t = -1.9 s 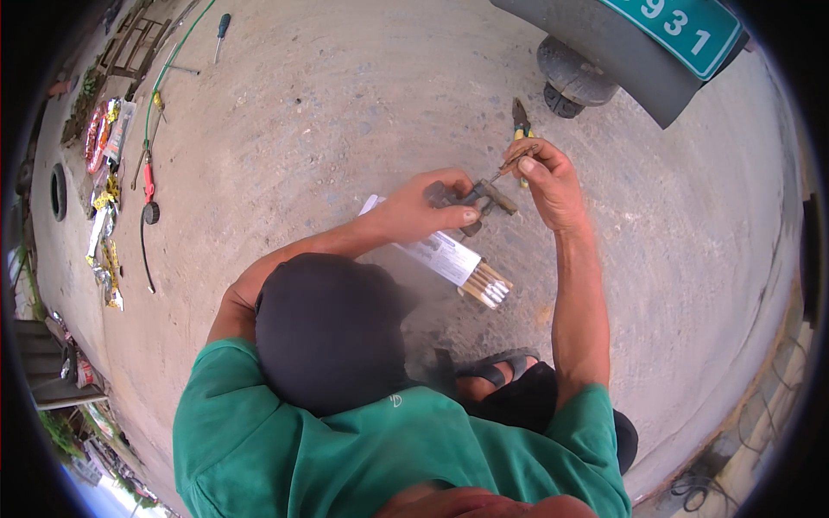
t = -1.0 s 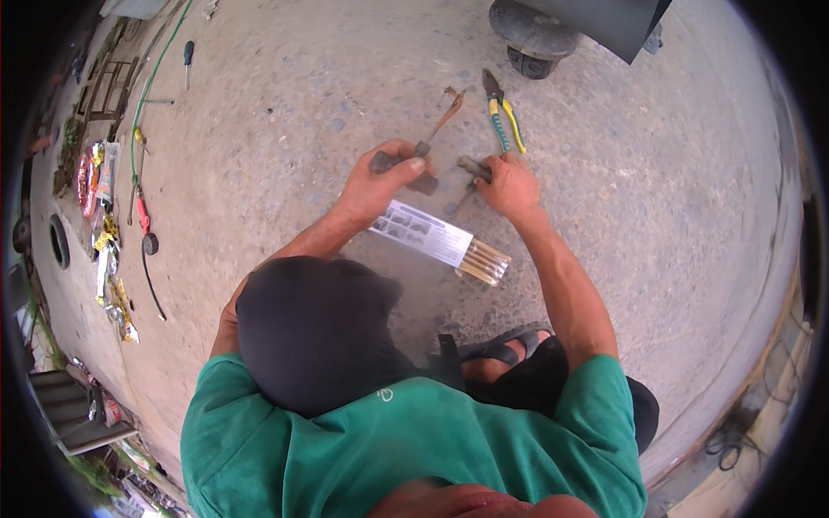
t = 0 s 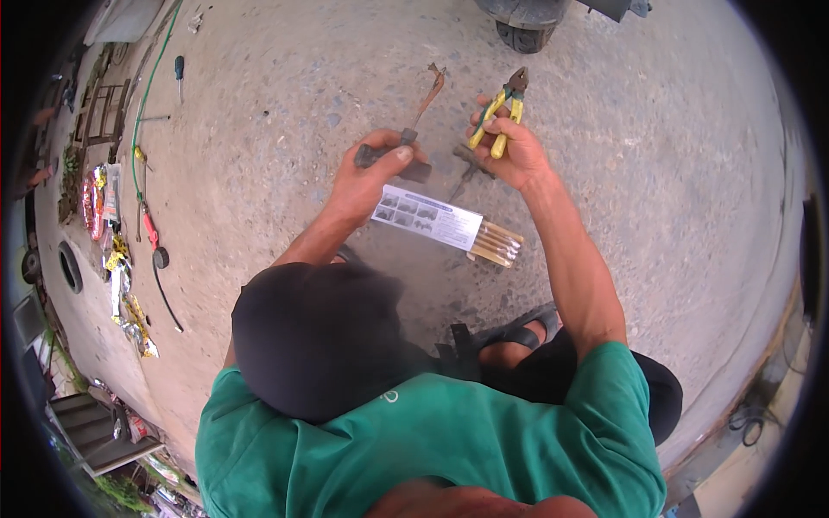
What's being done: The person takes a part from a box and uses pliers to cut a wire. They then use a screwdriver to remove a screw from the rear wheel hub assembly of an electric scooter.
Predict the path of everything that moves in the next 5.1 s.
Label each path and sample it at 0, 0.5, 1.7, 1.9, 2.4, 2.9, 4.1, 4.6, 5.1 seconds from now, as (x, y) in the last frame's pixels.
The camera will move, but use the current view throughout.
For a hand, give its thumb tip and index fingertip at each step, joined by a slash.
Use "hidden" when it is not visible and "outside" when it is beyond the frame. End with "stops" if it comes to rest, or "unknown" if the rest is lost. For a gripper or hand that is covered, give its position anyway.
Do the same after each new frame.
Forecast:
black T-handle tire plug tool with brown repair strip: (405, 139) (414, 140) (463, 93) (475, 92) (480, 83) (483, 81) (484, 78) stops
yellow and green handled pliers: (504, 104) (514, 87) (525, 99) (528, 102) (536, 103) (533, 100) (536, 104) (551, 106) (534, 109)
left hand: (403, 151)/(413, 146) (414, 153)/(419, 148) (465, 101)/(468, 94) (478, 100)/(479, 93) (486, 88)/(483, 82) (493, 90)/(484, 82) (499, 90)/(485, 76) (490, 89)/(481, 67) (486, 86)/(482, 65)
right hand: (488, 124)/(477, 100) (500, 124)/(489, 84) (494, 128)/(491, 117) (498, 130)/(491, 119) (505, 134)/(491, 119) (502, 132)/(488, 116) (502, 142)/(488, 125) (523, 143)/(493, 121) (500, 149)/(495, 131)

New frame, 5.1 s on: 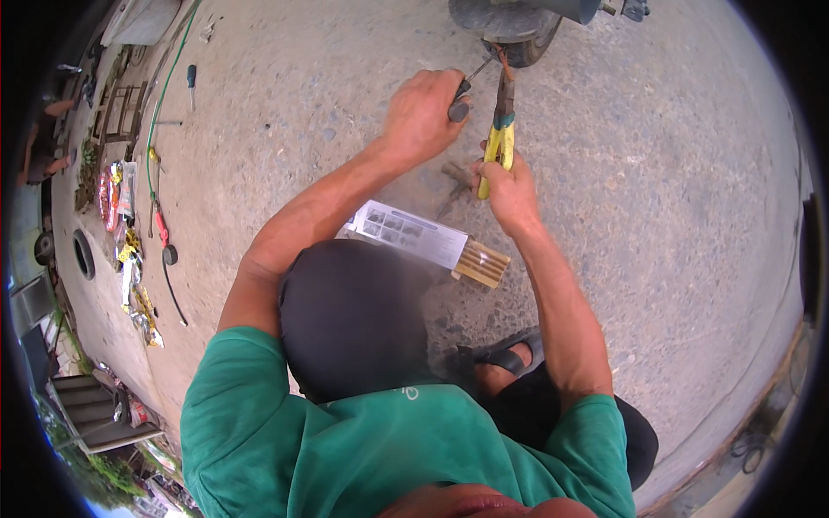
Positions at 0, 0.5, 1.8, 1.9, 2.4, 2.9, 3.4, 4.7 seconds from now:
black T-handle tire plug tool with brown repair strip: (462, 89) (455, 85) (480, 88) (469, 87) (507, 97) (499, 98) (469, 100) (493, 90)
yellow and green handled pliers: (503, 127) (499, 173) (529, 160) stops
left hand: (466, 103)/(462, 81) (464, 98)/(460, 78) (487, 98)/(481, 83) (478, 96)/(472, 79) (521, 98)/(510, 76) (514, 95)/(508, 77) (480, 96)/(481, 78) (503, 80)/(512, 71)
right hand: (483, 167)/(481, 148) (496, 199)/(510, 182) (531, 38)/(496, 27) (525, 35)/(488, 23) (545, 25)/(510, 25) (529, 24)/(499, 23) (525, 34)/(489, 20) (533, 17)/(502, 15)

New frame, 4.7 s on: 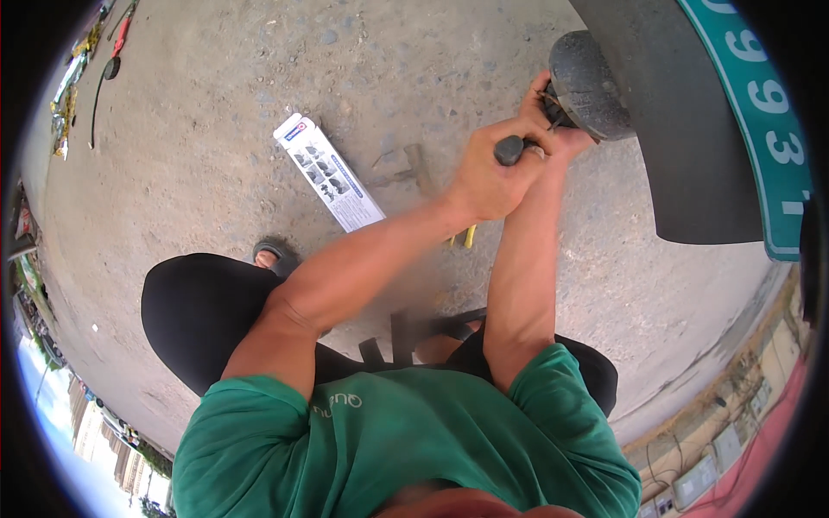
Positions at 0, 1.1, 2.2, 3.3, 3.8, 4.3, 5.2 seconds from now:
black T-handle tire plug tool with brown repair strip: (521, 144) (545, 148) (529, 129) (478, 99) (503, 123) (506, 123) (511, 119)
left hand: (538, 146)/(553, 145) (549, 156)/(552, 142) (543, 143)/(551, 128) (516, 118)/(523, 101) (509, 124)/(536, 107) (516, 129)/(535, 107) (522, 135)/(539, 118)
right hand: (614, 106)/(591, 76) (619, 106)/(597, 85) (602, 95)/(585, 86) (611, 104)/(602, 66) (603, 112)/(596, 75) (602, 107)/(584, 71) (590, 116)/(562, 88)

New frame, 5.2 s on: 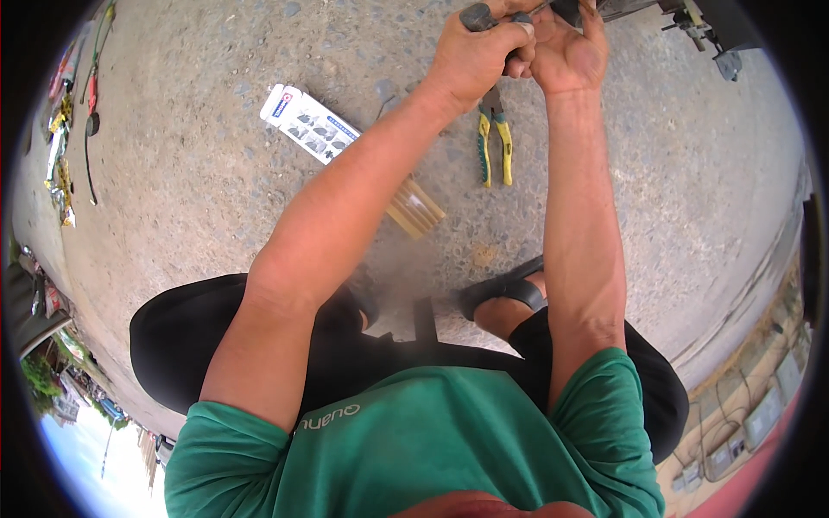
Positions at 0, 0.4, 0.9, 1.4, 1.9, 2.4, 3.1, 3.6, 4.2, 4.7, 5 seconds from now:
black T-handle tire plug tool with brown repair strip: (505, 18) (494, 23) (492, 15) (524, 28) (541, 31) (530, 27) (468, 3) hidden hidden outside outside
left hand: (524, 29)/(536, 12) (505, 10)/(523, 2) (501, 3)/(518, 6) (542, 38)/(538, 9) (553, 37)/(545, 8) (550, 33)/(554, 10) (536, 21)/(531, 26) (467, 31)/outside (540, 5)/outside outside outside
right hand: outside outside outside (591, 8)/outside (615, 14)/outside outside (592, 4)/outside (588, 9)/outside (599, 3)/outside outside outside

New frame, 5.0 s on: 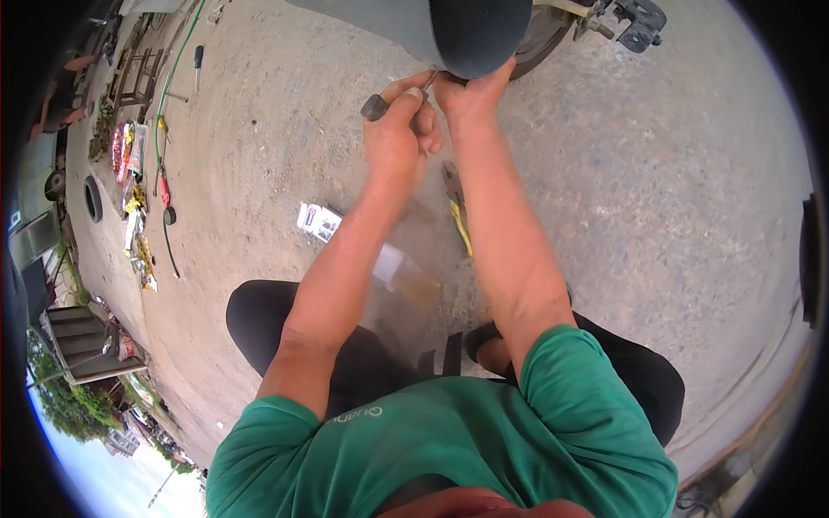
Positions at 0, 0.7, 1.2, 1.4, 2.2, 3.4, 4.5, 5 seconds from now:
black T-handle tire plug tool with brown repair strip: (395, 102) (400, 111) (423, 96) (409, 99) (414, 144) (434, 137) (459, 127) (461, 142)
left hand: (417, 92)/(432, 82) (423, 105)/(437, 91) (441, 93)/(455, 83) (425, 97)/(438, 84) (424, 144)/(436, 127) (438, 139)/(442, 119) (456, 136)/(463, 126) (459, 144)/(458, 131)

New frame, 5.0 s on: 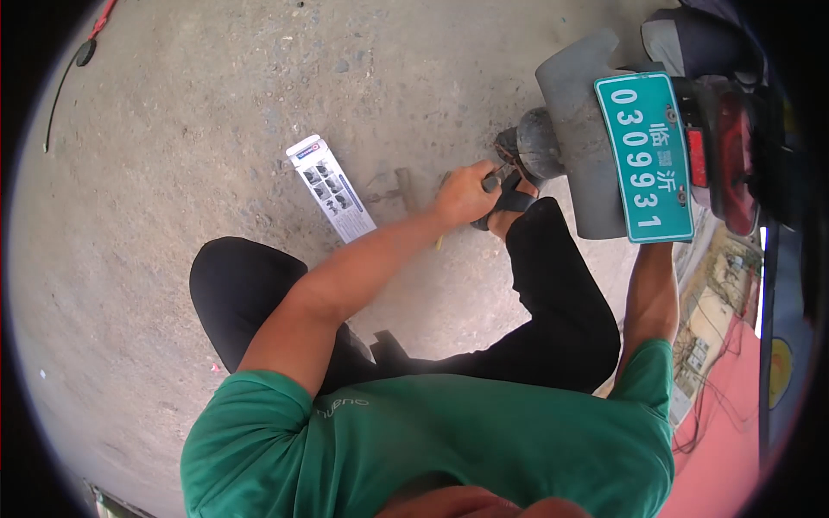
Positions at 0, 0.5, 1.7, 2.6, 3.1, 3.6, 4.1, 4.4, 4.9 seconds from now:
black T-handle tire plug tool with brown repair strip: (494, 179) (499, 175) (508, 189) (487, 172) (489, 179) (504, 186) (507, 191) (505, 190) (491, 182)
left hand: (494, 181)/(494, 169) (493, 181)/(495, 171) (498, 194)/(506, 170) (498, 177)/(504, 172) (497, 179)/(506, 172) (509, 185)/(511, 167) (501, 192)/(509, 162) (508, 188)/(509, 161) (501, 183)/(508, 172)
right hand: (633, 184)/(625, 177) (500, 177)/(489, 176) (488, 191)/(487, 186) (490, 199)/(487, 190) (515, 173)/(498, 173) (524, 173)/(508, 175) (522, 169)/(506, 171) (522, 169)/(505, 172) (534, 169)/(518, 173)

